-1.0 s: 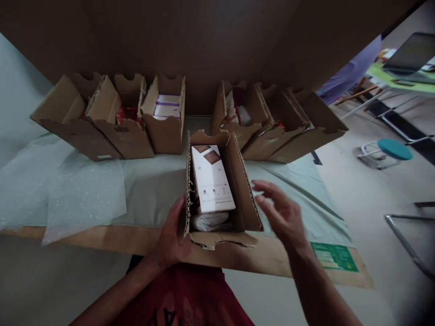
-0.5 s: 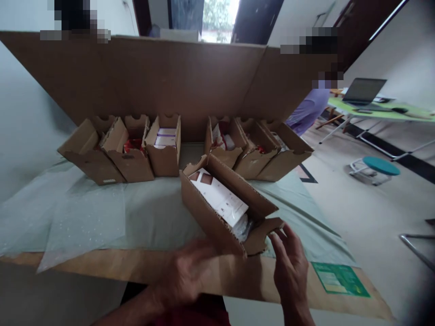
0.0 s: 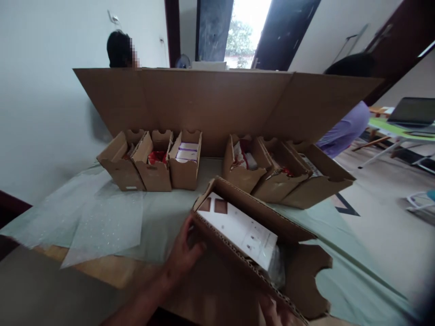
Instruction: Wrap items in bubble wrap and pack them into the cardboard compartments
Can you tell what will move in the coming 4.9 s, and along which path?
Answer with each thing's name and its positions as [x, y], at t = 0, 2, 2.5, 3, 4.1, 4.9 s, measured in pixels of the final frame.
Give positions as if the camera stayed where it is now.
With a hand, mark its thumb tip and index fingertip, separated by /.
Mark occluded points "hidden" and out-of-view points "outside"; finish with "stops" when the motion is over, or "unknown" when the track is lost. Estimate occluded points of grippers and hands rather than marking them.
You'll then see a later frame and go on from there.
cardboard bin with white carton: [253, 254] [222, 216] [226, 211] [212, 199] [214, 165] [215, 150]
left hand: [204, 238]/[196, 212] [189, 245]/[185, 223] [208, 245]/[202, 219] [198, 232]/[196, 223] [202, 193]/[198, 183] [199, 194]/[196, 180]
right hand: [258, 284]/[259, 277] [246, 293]/[245, 274] [229, 256]/[229, 245] [230, 237]/[227, 220] [253, 179]/[257, 163] [201, 162]/[198, 160]

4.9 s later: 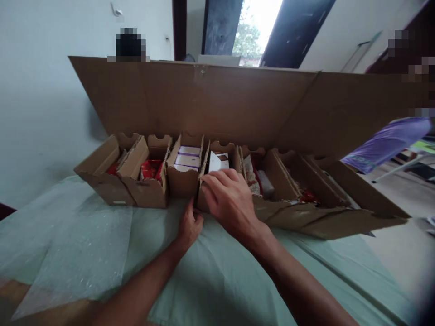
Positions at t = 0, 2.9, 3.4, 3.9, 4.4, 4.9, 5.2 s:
bubble wrap sheet: [85, 254] [92, 243] [98, 260] [103, 267] [82, 290] [106, 266] [108, 267]
left hand: [199, 214]/[195, 196] [109, 288]/[108, 263] [120, 294]/[130, 280] [33, 314]/[31, 314] outside [99, 280]/[109, 268] [92, 287]/[104, 276]
right hand: [203, 185]/[199, 182] outside/[213, 308] [209, 325]/[210, 294] outside/[148, 309] [84, 324]/[76, 313] [105, 307]/[115, 285] [116, 284]/[122, 299]

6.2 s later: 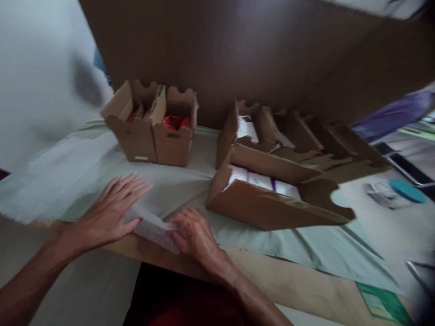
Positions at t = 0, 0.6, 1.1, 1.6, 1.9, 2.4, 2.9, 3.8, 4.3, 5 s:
cardboard bin with white and purple packs: [272, 192] [272, 192] [272, 192] [272, 192] [272, 192] [246, 199] [246, 224] [232, 187] [227, 175] [216, 143]
bubble wrap sheet: [154, 228] [275, 172] [246, 181] [218, 119] stops
left hand: [138, 212]/[150, 192] [277, 153]/[279, 155] [242, 170]/[237, 172] unknown
right hand: [172, 232]/[171, 229] [388, 184]/[396, 174] [318, 195]/[309, 192] unknown

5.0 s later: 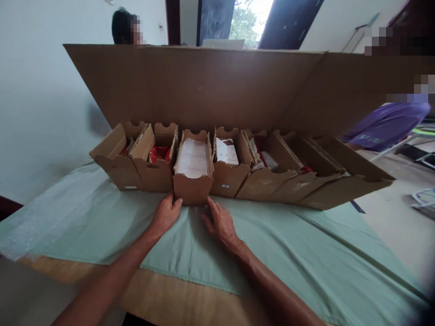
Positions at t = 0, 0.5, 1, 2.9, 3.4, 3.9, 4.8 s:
cardboard bin with white and purple packs: [194, 168] [194, 158] stops
cardboard bin with red packets: [156, 158] [156, 158] [157, 155] [257, 208] stops
bubble wrap sheet: [44, 213] [44, 213] [44, 213] [44, 213] [58, 198] [51, 254] [219, 295]
left hand: [180, 199]/[180, 196] [181, 191]/[181, 185] [152, 168]/[156, 169] [117, 221]/[122, 210] [65, 199]/[70, 198] [82, 280]/[95, 270] [148, 316]/[162, 284]
right hand: [205, 217]/[203, 200] [205, 216]/[199, 212] [203, 214]/[199, 214] unknown

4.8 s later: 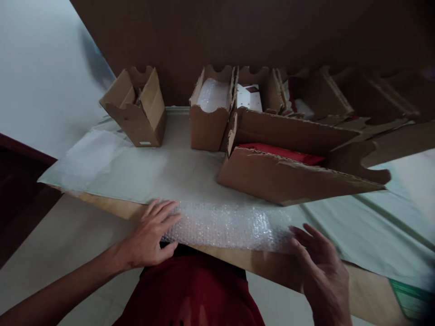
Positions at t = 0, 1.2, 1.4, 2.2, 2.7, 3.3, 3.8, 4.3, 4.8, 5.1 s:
cardboard bin with red packets: [292, 161] [292, 161] [292, 161] [292, 161] [292, 161] [292, 161] [292, 161] [292, 161] [292, 161] [303, 161]
bubble wrap sheet: [230, 226] [220, 216] [214, 215] [224, 214] [222, 237] [207, 234] [214, 232] [219, 225] [217, 221] [217, 221]
left hand: [172, 234]/[182, 216] [170, 187]/[175, 179] [169, 189]/[173, 179] [161, 216]/[164, 225] [162, 229]/[168, 229] [156, 225]/[163, 230] [154, 208]/[160, 208] [162, 193]/[161, 194] [187, 184]/[189, 165] [243, 186]/[243, 165]
right hand: [290, 235]/[301, 223] [288, 225]/[288, 220] [271, 220]/[270, 215] [265, 232]/[272, 199] [274, 257]/[271, 257] [290, 284]/[280, 287] [285, 239]/[283, 228] [291, 236]/[290, 223] [301, 213]/[311, 205] [306, 199]/[311, 199]

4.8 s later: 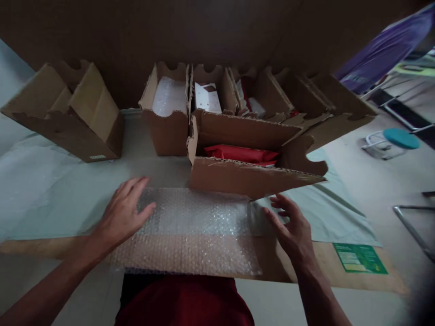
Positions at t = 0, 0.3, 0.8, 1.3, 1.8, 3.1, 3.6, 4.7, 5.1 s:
cardboard bin with red packets: [248, 160] [260, 160] [292, 153] stops
bubble wrap sheet: [189, 231] [189, 231] [189, 231] [189, 226] [186, 209] [182, 209] [188, 219] [184, 211] [182, 213]
left hand: [153, 199]/[152, 177] [211, 191]/[210, 168] [183, 176]/[191, 160] [145, 190]/[145, 191] [169, 204]/[174, 187] [165, 249]/[172, 225] unknown
right hand: [265, 207]/[272, 196] [267, 192]/[271, 190] [305, 210]/[311, 201] [235, 198]/[232, 195] [219, 202]/[218, 185] [232, 245]/[220, 242] [257, 274]/[236, 226] [238, 213]/[238, 205] [236, 211]/[241, 200]

